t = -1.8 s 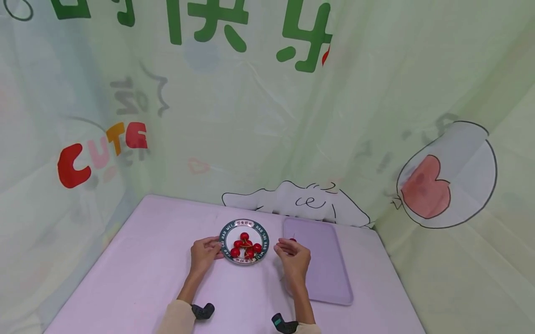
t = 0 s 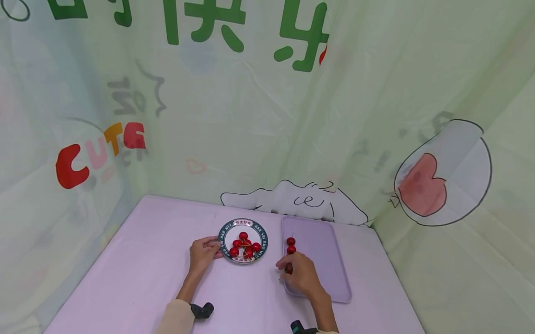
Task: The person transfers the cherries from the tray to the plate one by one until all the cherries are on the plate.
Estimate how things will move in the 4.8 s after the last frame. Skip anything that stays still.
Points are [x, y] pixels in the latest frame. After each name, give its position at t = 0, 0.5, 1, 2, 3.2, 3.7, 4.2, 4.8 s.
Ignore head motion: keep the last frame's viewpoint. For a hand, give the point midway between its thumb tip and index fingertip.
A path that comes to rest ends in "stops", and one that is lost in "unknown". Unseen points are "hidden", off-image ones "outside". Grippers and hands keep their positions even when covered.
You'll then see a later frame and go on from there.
red cherry with stem: hidden hidden hidden hidden [297, 277] [296, 276] [297, 271] [291, 266]
right hand: [291, 271] [291, 277] [290, 274] [292, 265] [318, 265] [319, 266] [320, 264] [316, 261]

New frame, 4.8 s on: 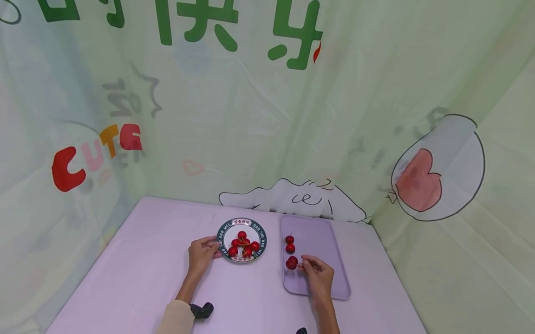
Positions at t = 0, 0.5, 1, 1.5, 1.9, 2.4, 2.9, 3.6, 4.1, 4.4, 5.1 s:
red cherry with stem: [290, 264] [286, 259] [283, 255] [278, 251] [274, 248] [269, 245] [264, 242] [262, 239] [259, 238] stops
right hand: [315, 258] [312, 254] [309, 252] [305, 247] [301, 246] [296, 242] [291, 240] [287, 238] [283, 238] [282, 239] [276, 244]

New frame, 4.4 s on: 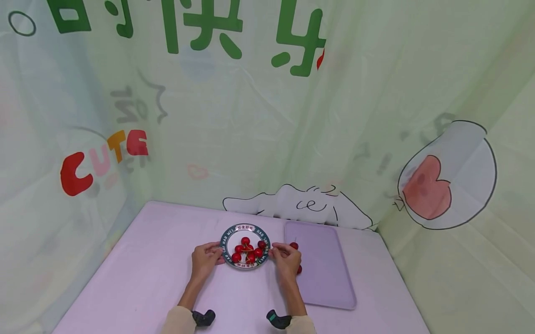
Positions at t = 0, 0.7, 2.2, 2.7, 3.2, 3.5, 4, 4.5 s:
right hand: [286, 245] [280, 250] [307, 253] [317, 262] [312, 271] [308, 274] stops

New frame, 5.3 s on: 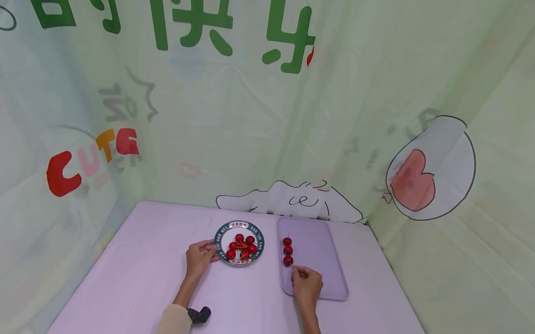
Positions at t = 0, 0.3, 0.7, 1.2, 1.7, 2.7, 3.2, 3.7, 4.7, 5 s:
red cherry with stem: [288, 261] [288, 260] [288, 260] [289, 258] [288, 255] [281, 251] [276, 251] [267, 248] [257, 244] [253, 243]
right hand: [307, 267] [307, 267] [306, 268] [307, 265] [304, 262] [299, 258] [293, 257] [286, 255] [275, 250] [273, 249]

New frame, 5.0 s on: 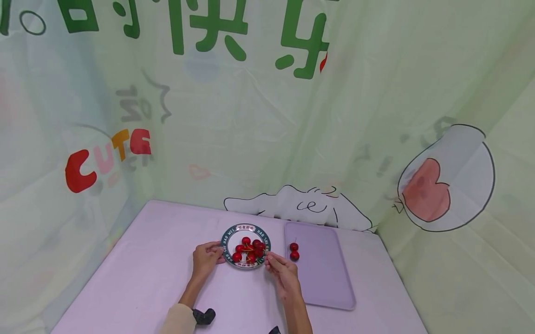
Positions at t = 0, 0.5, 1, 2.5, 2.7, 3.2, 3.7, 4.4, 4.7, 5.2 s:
red cherry with stem: [260, 247] [252, 245] [243, 245] [231, 248] [230, 249] [236, 238] stops
right hand: [280, 253] [272, 250] [263, 248] [250, 248] [250, 249] [251, 249] [258, 249] [273, 247] [281, 246] [294, 242]

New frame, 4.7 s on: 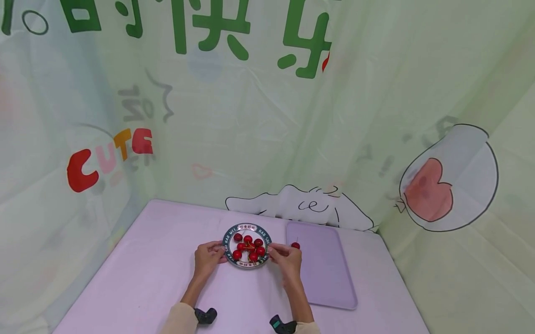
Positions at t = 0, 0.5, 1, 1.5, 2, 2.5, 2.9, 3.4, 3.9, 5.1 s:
right hand: [282, 245] [295, 242] [301, 246] [302, 246] [303, 247] [302, 246] [308, 239] [321, 237] [320, 239] [320, 242]

